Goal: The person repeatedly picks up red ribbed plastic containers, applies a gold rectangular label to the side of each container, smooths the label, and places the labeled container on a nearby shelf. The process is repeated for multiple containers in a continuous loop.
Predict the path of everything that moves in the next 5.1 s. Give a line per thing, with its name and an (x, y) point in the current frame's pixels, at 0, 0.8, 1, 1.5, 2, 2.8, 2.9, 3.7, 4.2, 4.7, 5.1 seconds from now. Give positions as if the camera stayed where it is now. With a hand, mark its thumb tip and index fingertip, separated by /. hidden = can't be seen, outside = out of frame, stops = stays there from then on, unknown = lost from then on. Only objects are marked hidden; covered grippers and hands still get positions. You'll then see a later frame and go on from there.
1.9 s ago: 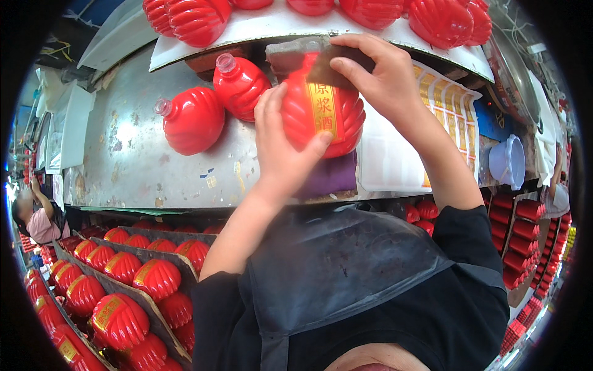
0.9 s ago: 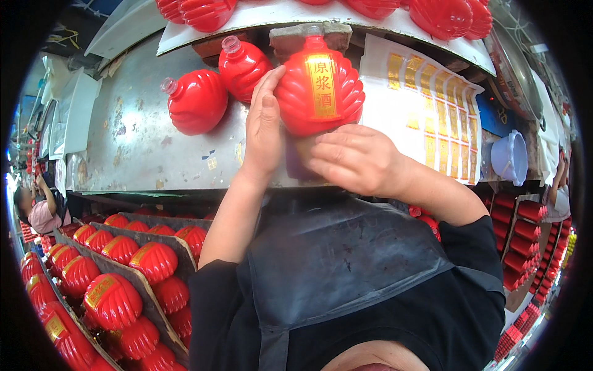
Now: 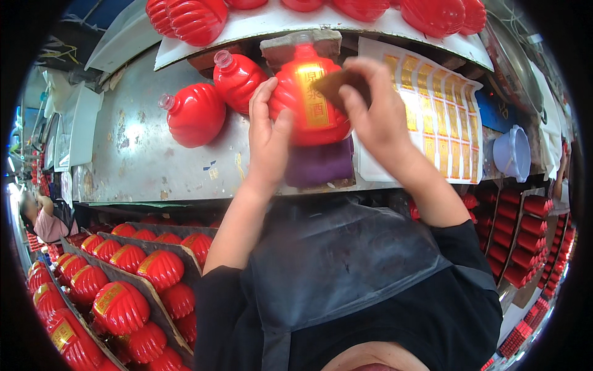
red ribbed bottle: (310, 100) (321, 106) (320, 107) (318, 116) (308, 113) (309, 112) (307, 112) (273, 153) (143, 159) (148, 74) (162, 68)
flat brown scraper: (340, 87) (317, 45) (328, 54) (322, 68) (334, 108) (347, 82) (352, 77) (313, 127) (338, 112) (298, 104) (268, 103)
left hand: (289, 110)/(274, 81) (313, 92)/(283, 62) (319, 91)/(289, 53) (324, 96)/(309, 58) (295, 56)/(300, 46) (291, 66)/(292, 56) (286, 68)/(286, 56) (252, 122)/(246, 104) (102, 138)/(99, 134) (125, 58)/(121, 60) (139, 51)/(133, 51)
right hand: (344, 86)/(348, 66) (313, 36)/(305, 23) (323, 45)/(312, 29) (332, 66)/(320, 47) (344, 112)/(340, 94) (348, 78)/(349, 57) (350, 76)/(350, 56) (312, 116)/(306, 92) (335, 92)/(327, 96) (267, 78)/(269, 61) (223, 75)/(233, 65)

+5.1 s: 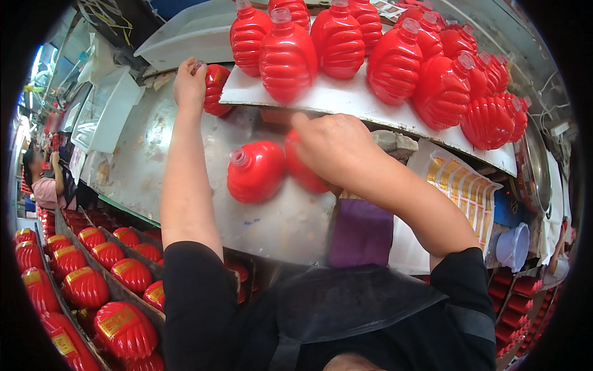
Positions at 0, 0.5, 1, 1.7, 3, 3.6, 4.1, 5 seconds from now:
red ribbed bottle: (304, 162) (458, 212) (539, 170) (529, 158) (383, 198) (372, 187) (373, 189) (377, 191)
flat brown scraper: (335, 186) (493, 193) (542, 194) (528, 179) (435, 212) hidden hidden hidden
gold rectangular label: (435, 169) (435, 169) (435, 169) (435, 169) (435, 171) (411, 215) (410, 252) (377, 188)
left hand: (200, 64)/(193, 61) (192, 96)/(200, 87) (261, 130)/(267, 118) (323, 172)/(326, 159) (381, 200)/(366, 150) (364, 225)/(340, 160) (363, 226)/(344, 161) (381, 181)/(358, 135)
right hand: (300, 143)/(311, 135) (506, 189)/(502, 190) (550, 183)/(546, 182) (532, 167)/(533, 172) (433, 177)/(430, 169) (403, 250)/(409, 228) (409, 271)/(410, 262) (380, 233)/(380, 217)

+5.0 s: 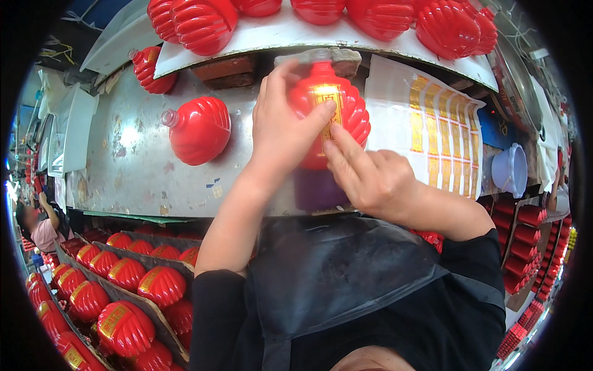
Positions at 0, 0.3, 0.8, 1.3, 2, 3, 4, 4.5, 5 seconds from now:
flat brown scraper: hidden (375, 166) (372, 155) (380, 177) (380, 171) (376, 172) (389, 154) (364, 158) (366, 160)
left hand: (330, 106)/(293, 64) (330, 134)/(279, 78) (338, 149)/(286, 89) (320, 130)/(327, 91) (293, 120)/(289, 84) (305, 134)/(289, 86) (317, 132)/(285, 75) (331, 135)/(289, 70) (331, 136)/(303, 72)
right hand: (344, 164)/(338, 145) (345, 136)/(343, 106) (334, 114)/(325, 81) (347, 138)/(352, 78) (350, 133)/(351, 77) (345, 136)/(350, 83) (367, 98)/(359, 70) (338, 117)/(331, 89) (339, 118)/(332, 90)

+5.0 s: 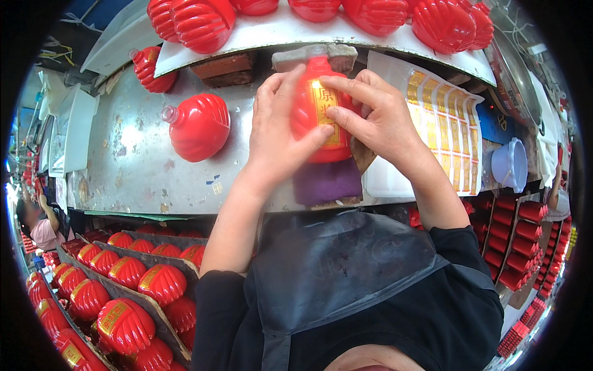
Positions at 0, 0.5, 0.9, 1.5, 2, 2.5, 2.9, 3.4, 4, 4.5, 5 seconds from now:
flat brown scraper: (364, 153) (367, 154) (377, 130) (319, 164) (333, 166) (336, 116) (315, 70) (328, 107) (352, 152) (355, 120) (346, 68)
left hand: (329, 130)/(300, 68) (327, 131)/(313, 77) (326, 133)/(310, 76) (302, 110)/(291, 74) (305, 112)/(285, 77) (298, 115)/(287, 76) (313, 120)/(285, 74) (305, 86)/(300, 71) (315, 132)/(285, 96) (321, 137)/(283, 96) (324, 141)/(279, 93)
right hand: (336, 112)/(329, 85) (339, 114)/(331, 77) (352, 82)/(341, 63) (339, 180)/(333, 176) (349, 179)/(344, 178) (335, 119)/(327, 104) (324, 63)/(314, 44) (347, 121)/(338, 113) (355, 173)/(358, 171) (355, 120)/(355, 100) (343, 67)/(345, 47)

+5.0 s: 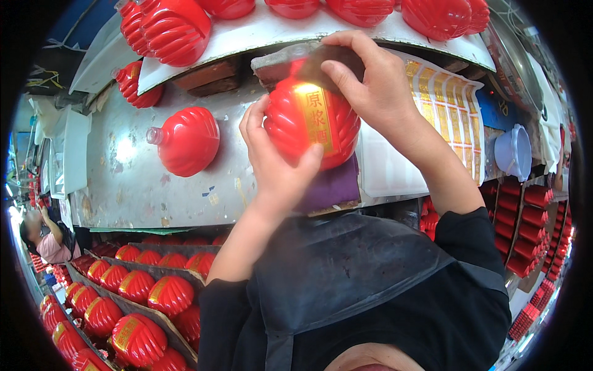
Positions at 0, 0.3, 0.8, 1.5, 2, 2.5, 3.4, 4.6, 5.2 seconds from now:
red ribbed bottle: (311, 119) (311, 120) (313, 123) (311, 119) (311, 118) (306, 130) (305, 130) (115, 114) (117, 107)
red ribbed bottle: (187, 141) (187, 141) (187, 141) (187, 141) (187, 141) (187, 141) (187, 141) (187, 141) (211, 120)
flat brown scraper: (332, 66) (335, 53) (312, 56) (323, 105) (334, 166) (338, 106) (322, 162) (373, 157) (467, 162)
gold rectangular label: (316, 120) (315, 118) (314, 122) (314, 118) (312, 119) (315, 144) (317, 127) (115, 104) hidden
left hand: (315, 145)/(263, 100) (317, 124)/(262, 77) (316, 99)/(275, 73) (273, 79)/(282, 75) (267, 85)/(276, 76) (282, 74)/(293, 68) (276, 90)/(280, 85) (94, 110)/(91, 113) (95, 105)/(93, 102)
right hand: (328, 66)/(329, 43) (331, 53)/(330, 29) (306, 52)/(295, 34) (329, 118)/(321, 114) (347, 177)/(342, 174) (342, 100)/(341, 73) (329, 158)/(317, 144) (330, 120)/(336, 128) (182, 160)/(180, 145)

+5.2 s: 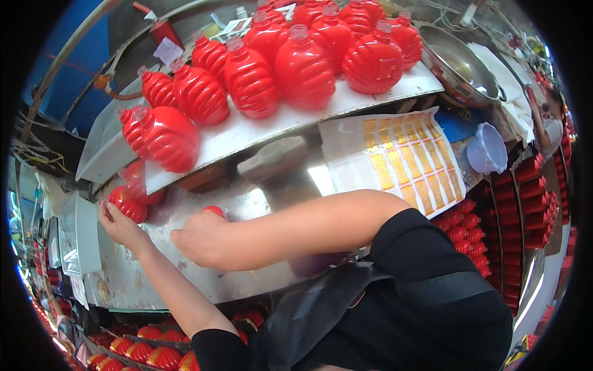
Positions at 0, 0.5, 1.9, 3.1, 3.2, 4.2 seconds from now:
red ribbed bottle: (214, 216) (422, 131) (465, 51) (288, 195) (287, 195) (293, 203)
flat brown scraper: (428, 193) (486, 168) (481, 74) hidden hidden (348, 235)
gold rectangular label: (382, 171) (382, 171) (382, 171) (380, 196) (380, 197) (290, 189)
left hand: (108, 202)/(104, 198) (132, 210)/(134, 197) (290, 220)/(290, 211) (276, 203)/(257, 178) (273, 202)/(257, 177) (282, 205)/(258, 180)
right hand: (196, 251)/(192, 239) (471, 105)/(467, 115) (488, 51)/(489, 54) (388, 227)/(384, 211) (386, 227)/(384, 210) (321, 205)/(310, 197)

